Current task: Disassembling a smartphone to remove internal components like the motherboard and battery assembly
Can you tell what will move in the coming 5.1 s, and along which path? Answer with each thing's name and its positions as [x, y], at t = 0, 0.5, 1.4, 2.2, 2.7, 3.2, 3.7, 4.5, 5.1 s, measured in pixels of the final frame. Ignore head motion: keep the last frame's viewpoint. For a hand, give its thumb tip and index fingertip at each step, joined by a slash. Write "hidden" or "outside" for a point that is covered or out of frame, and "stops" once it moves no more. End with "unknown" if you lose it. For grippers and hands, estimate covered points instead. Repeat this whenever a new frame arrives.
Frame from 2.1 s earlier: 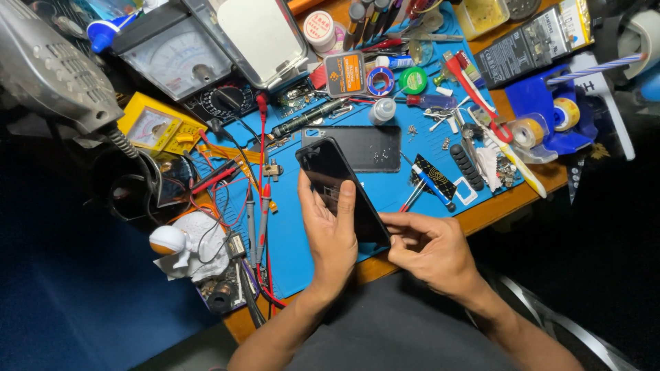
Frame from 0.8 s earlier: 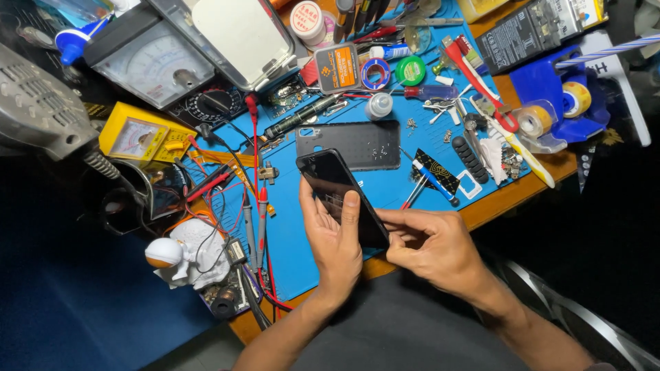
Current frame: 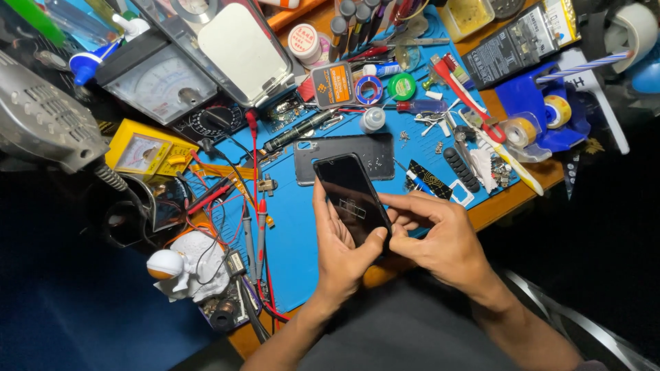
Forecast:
black smartphone body: [352, 202] [362, 209] [374, 214] [377, 217] [385, 219] [387, 222] [384, 226] [382, 221] [392, 222]
left hand: [385, 231]/[318, 172] [398, 244]/[333, 175] [415, 246]/[351, 172] [418, 248]/[350, 174] [417, 254]/[356, 172] [418, 257]/[357, 172] [416, 260]/[373, 180] [414, 255]/[352, 173] [382, 251]/[373, 179]
right hand: [394, 232]/[378, 198] [399, 232]/[382, 171] [401, 206]/[382, 166] [403, 198]/[393, 166] [417, 198]/[410, 177] [421, 198]/[414, 180] [410, 207]/[400, 167] [415, 199]/[408, 175] [427, 226]/[417, 194]

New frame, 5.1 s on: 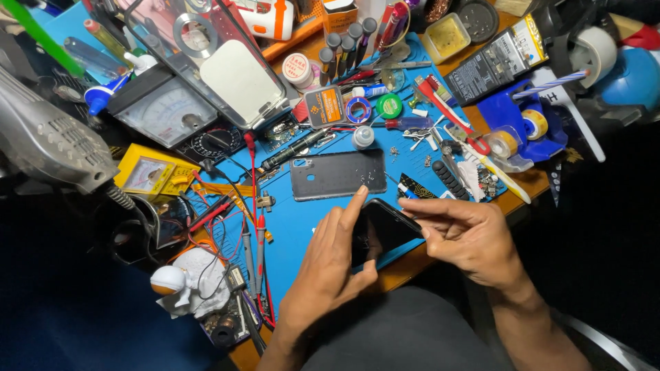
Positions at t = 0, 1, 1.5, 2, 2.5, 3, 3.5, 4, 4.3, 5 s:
black smartphone body: [384, 231] [381, 252] [356, 219] [338, 228] [298, 247] [316, 234] [318, 232] [330, 230] [331, 227] [340, 229]
left hand: [375, 260]/[363, 191] [339, 253]/[385, 212] [326, 225]/[257, 189] [329, 197]/[281, 190] [287, 230]/[245, 207] [302, 211]/[275, 196] [305, 208]/[270, 202] [327, 209]/[271, 190] [348, 215]/[289, 184] [368, 224]/[309, 183]
right hand: [418, 234]/[407, 204] [414, 245]/[393, 231] [412, 244]/[410, 219] [392, 248]/[383, 225] [415, 213]/[411, 186] [374, 269]/[364, 240] [375, 253]/[366, 230] [389, 252]/[376, 231] [391, 259]/[372, 235] [392, 259]/[376, 233]

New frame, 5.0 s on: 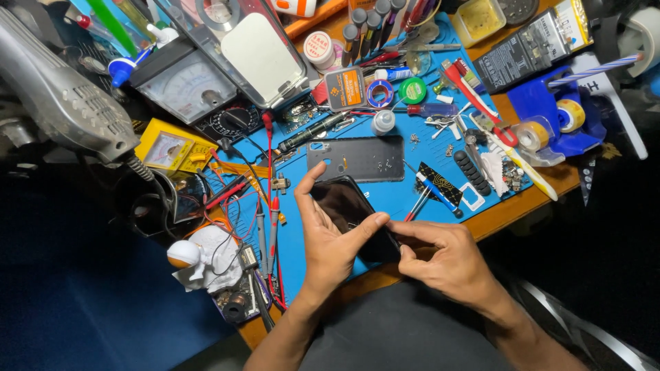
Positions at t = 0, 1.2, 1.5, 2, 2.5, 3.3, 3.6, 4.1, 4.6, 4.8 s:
black smartphone body: [353, 216] [364, 230] [367, 232] [374, 237] [379, 245] [337, 229] [335, 230] [328, 240] [323, 252] [321, 257]
black phone midframe: hidden hidden hidden hidden hidden [340, 224] [338, 226] [341, 211] [347, 208] [349, 202]
left hand: [383, 213]/[324, 167] [399, 239]/[330, 168] [400, 247]/[347, 174] [388, 247]/[356, 200] [387, 248]/[365, 203] [337, 220]/[301, 169] [333, 224]/[294, 172] [318, 229]/[272, 167] [295, 233]/[284, 208] [282, 239]/[280, 207]
right hand: [404, 250]/[390, 223] [405, 236]/[389, 205] [401, 234]/[387, 208] [414, 237]/[396, 226] [418, 248]/[392, 232] [392, 269]/[374, 238] [389, 269]/[371, 240] [399, 243]/[382, 229] [398, 228]/[387, 227] [400, 223]/[392, 224]

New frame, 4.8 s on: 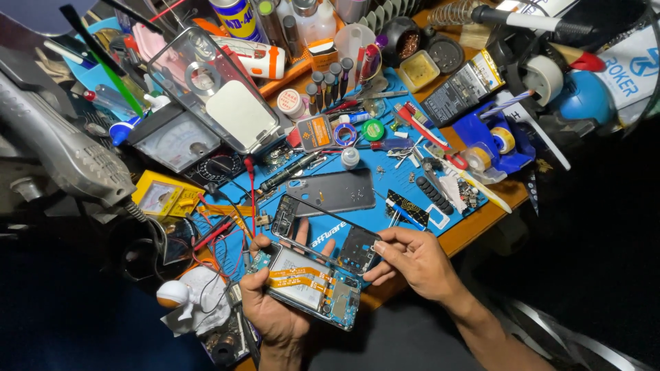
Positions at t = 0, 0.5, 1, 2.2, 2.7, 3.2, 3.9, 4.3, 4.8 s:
black smartphone body: [304, 285] [296, 289] [261, 291] [360, 270] [356, 271] [365, 280] [325, 250] [312, 248] [332, 241]
black phone midframe: [328, 233] [342, 219] [327, 243] [303, 260] stops
left hand: [267, 271]/[264, 242] [260, 290]/[253, 249] [219, 309]/[203, 258] [242, 336]/[307, 235] [327, 264]/[359, 260] [339, 253]/[392, 260] [292, 234]/[347, 223] [277, 233]/[336, 228] [355, 267]/[355, 240]
right hand: [375, 248]/[369, 250] [400, 234]/[396, 228] [376, 234]/[367, 235] [398, 249]/[384, 212] [378, 243]/[355, 216] [383, 248]/[357, 226] [408, 218]/[394, 203] [404, 220]/[392, 204] [363, 232]/[373, 198]

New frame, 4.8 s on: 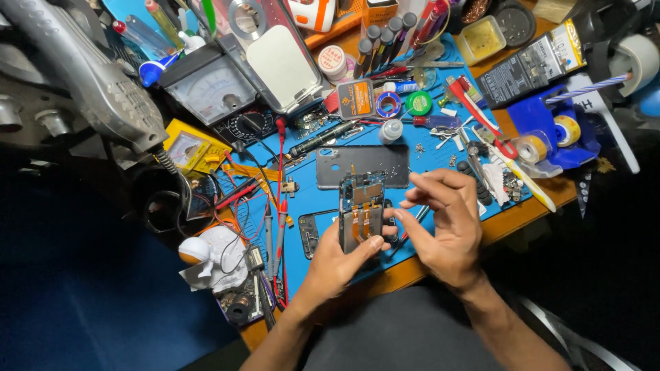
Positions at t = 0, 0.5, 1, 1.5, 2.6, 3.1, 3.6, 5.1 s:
black smartphone body: [362, 213] [370, 222] [376, 226] [385, 225] [374, 227] [377, 226] [378, 233] [374, 232]
left hand: [384, 242]/[386, 215] [392, 247]/[390, 204] [400, 253]/[395, 203] [404, 258]/[406, 213] [396, 261]/[397, 211] [395, 263]/[394, 207] [396, 265]/[396, 218] [394, 273]/[387, 201]
right hand: [398, 208]/[417, 172] [388, 211]/[400, 182] [393, 214]/[405, 184] [401, 216]/[411, 174] [389, 218]/[404, 182] [391, 222]/[403, 188] [390, 222]/[400, 187] [380, 230]/[397, 196]

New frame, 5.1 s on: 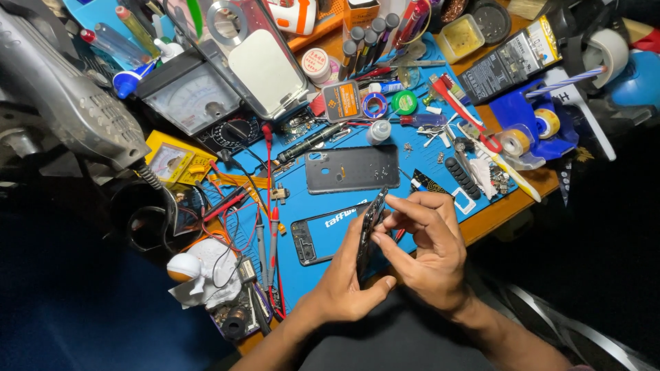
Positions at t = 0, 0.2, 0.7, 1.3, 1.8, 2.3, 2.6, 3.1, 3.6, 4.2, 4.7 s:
black smartphone body: [370, 235] [372, 241] [375, 244] [370, 244] [362, 249] [360, 247] [360, 245] [356, 242] [337, 229] [347, 235] [355, 242]
red-handled tweezers: [399, 235] [399, 235] [399, 235] [399, 235] [399, 235] [399, 235] [399, 235] [399, 235] [399, 235] [405, 235] [459, 199]
left hand: [392, 275]/[381, 203] [393, 278]/[391, 217] [395, 277]/[392, 214] [363, 239]/[395, 226] [357, 221]/[393, 230] [352, 220]/[388, 239] [360, 227]/[386, 234] [356, 221]/[379, 231] [325, 218]/[357, 214] [347, 225]/[371, 212] [360, 234]/[377, 217]
right hand: [376, 233]/[391, 198] [378, 237]/[388, 194] [380, 235]/[387, 189] [400, 228]/[411, 186] [422, 213]/[427, 181] [418, 210]/[418, 182] [416, 208]/[414, 183] [452, 351]/[427, 342] [463, 209]/[457, 190] [416, 230]/[410, 223] [441, 217]/[446, 204]

